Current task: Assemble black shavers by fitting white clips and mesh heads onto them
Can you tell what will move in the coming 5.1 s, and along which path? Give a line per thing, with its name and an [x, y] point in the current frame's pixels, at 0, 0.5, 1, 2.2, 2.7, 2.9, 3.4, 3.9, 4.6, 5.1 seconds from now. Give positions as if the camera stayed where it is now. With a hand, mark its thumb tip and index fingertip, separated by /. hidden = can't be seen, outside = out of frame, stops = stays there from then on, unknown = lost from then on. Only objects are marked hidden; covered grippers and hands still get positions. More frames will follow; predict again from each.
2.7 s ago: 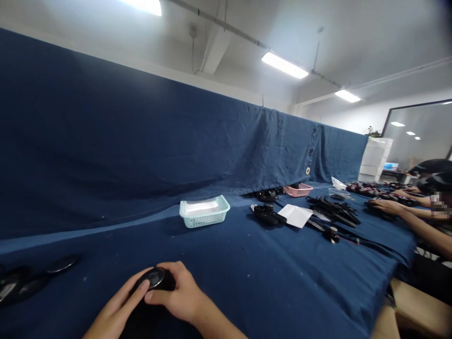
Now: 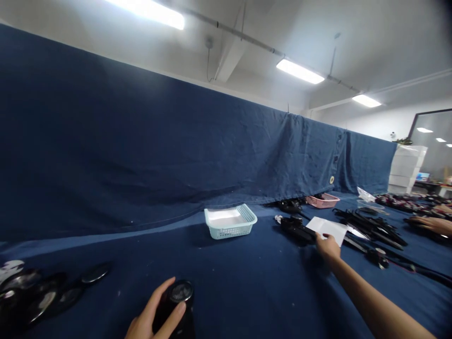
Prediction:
black shaver with mesh head: [178, 311] [178, 309] [179, 307] [180, 324] stops
black shaver body: [297, 232] [297, 229] [318, 224] [300, 255] [323, 262] [317, 254] stops
right hand: [315, 231]/[318, 231] [315, 225]/[317, 224] [328, 234]/[328, 226] [312, 267]/[307, 256] [322, 271]/[329, 256] [318, 259]/[324, 250] [325, 264]/[327, 252] [325, 261]/[324, 252] [323, 263]/[324, 254] [323, 264]/[325, 253]

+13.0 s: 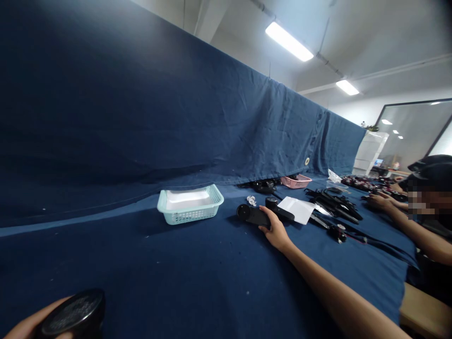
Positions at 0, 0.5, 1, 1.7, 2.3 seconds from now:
right hand: [258, 222]/[260, 208] [259, 221]/[266, 205] [250, 221]/[252, 214] [79, 312]/outside [81, 318]/outside

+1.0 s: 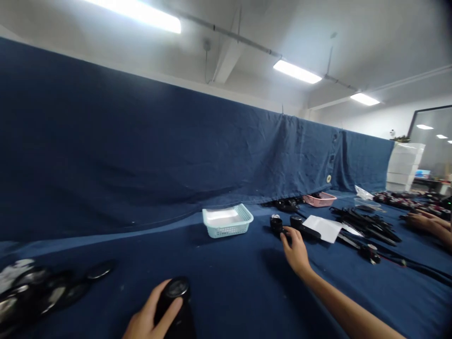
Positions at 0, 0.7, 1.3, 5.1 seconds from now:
black shaver with mesh head: [177, 307] [175, 332] outside [180, 307]
left hand: [174, 296]/[172, 282] [169, 314]/[168, 282] [174, 311]/[173, 284] [165, 303]/[173, 295]
right hand: [281, 233]/[281, 227] [193, 276]/[162, 300] [190, 282]/[167, 310] [174, 316]/[186, 280]

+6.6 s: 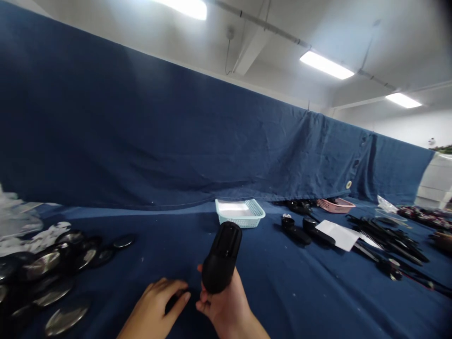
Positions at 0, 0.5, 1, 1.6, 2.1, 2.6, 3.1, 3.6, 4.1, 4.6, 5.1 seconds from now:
black shaver with mesh head: [222, 257] [224, 259] [194, 293] [156, 319] [151, 329] [151, 333] [156, 322] [161, 318] [150, 324] outside outside
left hand: [187, 295]/[191, 292] [181, 322]/[188, 313] [175, 332]/[188, 321] [135, 291]/[169, 289] [153, 308]/[169, 287] [157, 324]/[168, 290] [155, 325]/[169, 289] [156, 328]/[169, 288] [161, 315]/[169, 292] outside/[174, 302] outside/[175, 304]
right hand: [228, 257]/[202, 270] [227, 258]/[210, 269] [210, 271]/[205, 280] [181, 309]/[195, 276] [175, 318]/[187, 292] [177, 311]/[187, 295] [180, 309]/[193, 284] [172, 318]/[183, 294] [167, 325]/[176, 297] [181, 310]/[178, 305] [180, 314]/[173, 312]

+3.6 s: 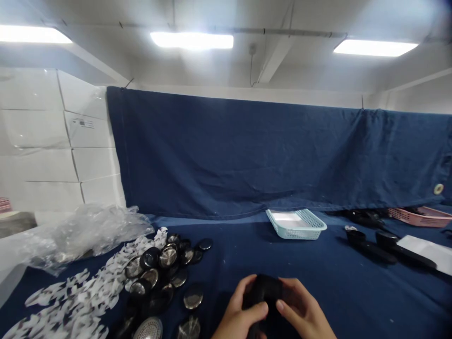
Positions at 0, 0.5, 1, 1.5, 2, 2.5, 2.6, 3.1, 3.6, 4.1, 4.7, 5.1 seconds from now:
black shaver with mesh head: [264, 299] [259, 302] [276, 315] [277, 319] [277, 320] [276, 319] [278, 319] [277, 318] [278, 320] [278, 325] [277, 324] [273, 315]
left hand: [267, 305]/[258, 278] [268, 296]/[259, 281] [287, 329]/[273, 288] [288, 338]/[273, 290] outside/[273, 289] outside/[272, 290] outside/[273, 290] [288, 336]/[275, 291] outside/[278, 295] outside/[280, 299] outside/[283, 300] [285, 320]/[277, 294]
right hand: [277, 300]/[275, 284] [278, 303]/[273, 284] [286, 294]/[275, 291] [283, 297]/[272, 297] [284, 298]/[274, 294] [284, 300]/[275, 295] [285, 299]/[275, 295] [285, 295]/[277, 299] [287, 298]/[278, 298] [285, 303]/[277, 299] [285, 303]/[277, 298] [285, 298]/[274, 288]

